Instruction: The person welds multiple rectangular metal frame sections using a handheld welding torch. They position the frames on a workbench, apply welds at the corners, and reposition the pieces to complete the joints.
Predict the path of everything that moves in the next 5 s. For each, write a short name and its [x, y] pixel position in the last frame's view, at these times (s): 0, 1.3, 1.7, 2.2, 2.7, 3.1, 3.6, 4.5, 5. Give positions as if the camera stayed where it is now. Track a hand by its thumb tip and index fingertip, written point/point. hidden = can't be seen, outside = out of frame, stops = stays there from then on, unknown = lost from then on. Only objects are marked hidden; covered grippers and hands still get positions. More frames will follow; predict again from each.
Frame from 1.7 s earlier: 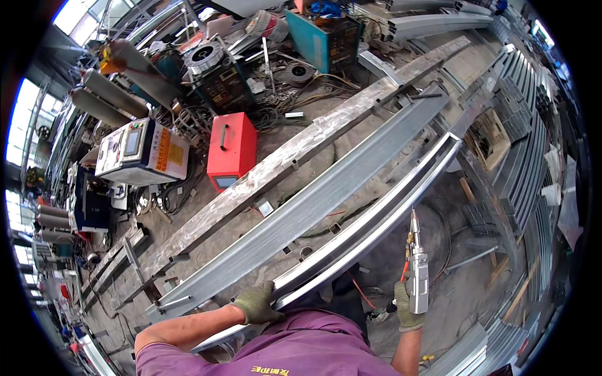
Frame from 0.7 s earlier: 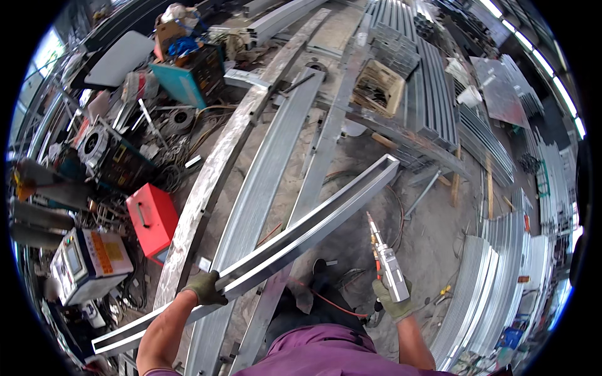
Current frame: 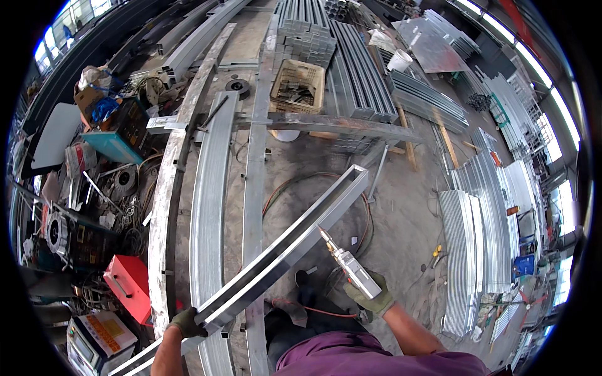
long narrow rectangular metal frame: [230, 299] [257, 253] [266, 246] [244, 247] [271, 227] [275, 222] [290, 209] [297, 206] [284, 214]
silver handheld welding torch: [352, 266] [406, 219] [395, 212] [382, 194] [383, 194] [382, 203] [380, 203] [382, 201] [385, 200]
left hand: [207, 336]/[196, 317] [281, 257]/[254, 230] [278, 263]/[253, 233] [249, 242]/[247, 234] [299, 210]/[289, 194] [314, 198]/[305, 186] [325, 184]/[335, 170] [319, 183]/[328, 167] [339, 180]/[308, 172]
right hand: [346, 287]/[348, 277] [394, 235]/[398, 228] [383, 228]/[387, 221] [375, 207]/[378, 202] [377, 207]/[378, 200] [375, 216]/[378, 210] [375, 215]/[377, 206] [378, 209]/[382, 205] [380, 210]/[381, 204]

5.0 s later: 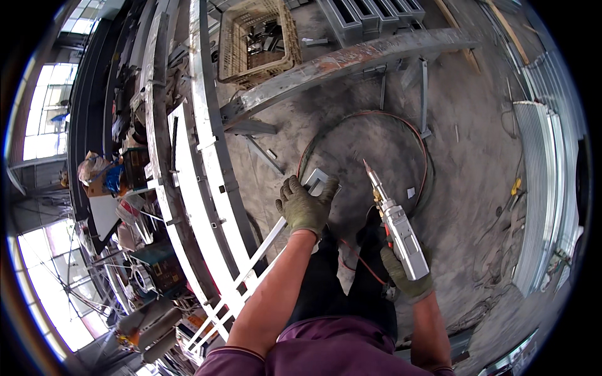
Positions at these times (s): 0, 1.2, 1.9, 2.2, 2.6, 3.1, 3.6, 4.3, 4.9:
long narrow rectangular metal frame: [254, 271] [254, 272] [252, 270] [259, 270] [260, 271] [261, 270] [256, 270] [269, 265] [269, 263]
silver handheld welding torch: [399, 227] [388, 217] [385, 221] [387, 212] [377, 218] [372, 223] [380, 216] [368, 218] [359, 220]
left hand: [333, 182]/[291, 178] [345, 211]/[323, 185] [327, 219]/[316, 200] [315, 217]/[311, 217] [312, 212]/[311, 219] [315, 211]/[312, 219] [308, 227]/[290, 215] [304, 228]/[296, 219] [307, 226]/[299, 219]
right hand: [384, 251]/[387, 240] [375, 251]/[378, 242] [370, 253]/[375, 245] [372, 245]/[377, 238] [366, 249]/[371, 240] [360, 253]/[366, 243] [370, 249]/[372, 238] [352, 251]/[357, 244] [342, 249]/[350, 247]

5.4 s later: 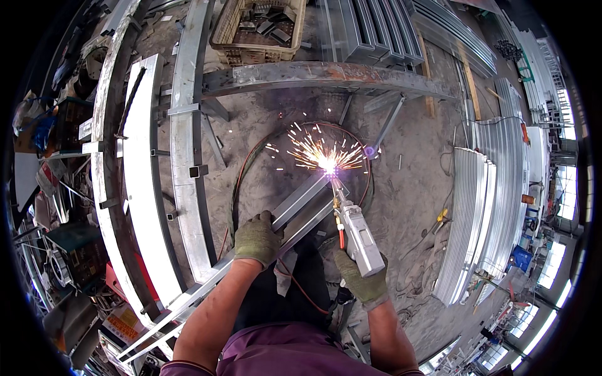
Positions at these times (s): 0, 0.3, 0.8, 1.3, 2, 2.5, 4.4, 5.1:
long narrow rectangular metal frame: [232, 267] [232, 267] [232, 268] [232, 267] [231, 268] [225, 280] [235, 268] [234, 268]
silver handheld welding torch: [356, 227] [355, 228] [355, 230] [355, 232] [350, 242] [445, 187] [399, 172] [397, 173]
left hand: [280, 228]/[270, 218] [280, 229]/[270, 219] [280, 228]/[270, 219] [281, 227]/[270, 218] [281, 227]/[270, 219] [275, 226]/[259, 213] [227, 237]/[222, 244] [228, 237]/[221, 245]
right hand: [336, 253]/[344, 250] [336, 254]/[343, 253] [335, 257]/[343, 256] [334, 260]/[343, 258] [332, 266]/[340, 264] [420, 221]/[425, 205] [421, 192]/[411, 185] [421, 191]/[413, 184]

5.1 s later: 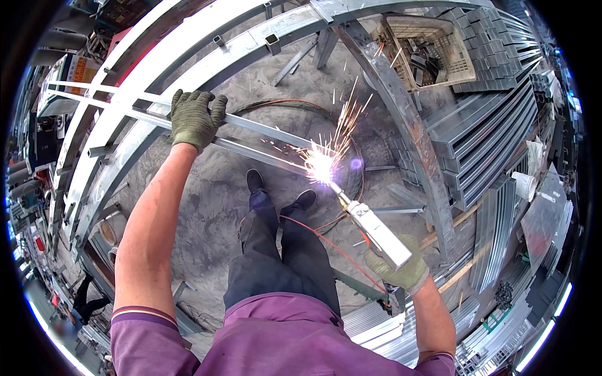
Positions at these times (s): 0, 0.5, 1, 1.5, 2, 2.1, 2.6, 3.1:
silver handheld welding torch: [373, 224] [372, 224] [372, 227] [372, 229] [372, 233] [372, 233] [369, 243] [355, 244]
left hand: [223, 99]/[212, 99] [225, 100]/[212, 99] [226, 99]/[213, 99] [224, 98]/[212, 100] [224, 98]/[212, 99] [224, 98]/[212, 99] [223, 98]/[212, 100] [238, 158]/[246, 111]
right hand: [368, 258]/[371, 245] [367, 258]/[371, 243] [367, 259]/[372, 247] [368, 261]/[371, 251] [369, 263]/[371, 252] [369, 263]/[371, 253] [362, 268]/[366, 260] [344, 267]/[352, 253]

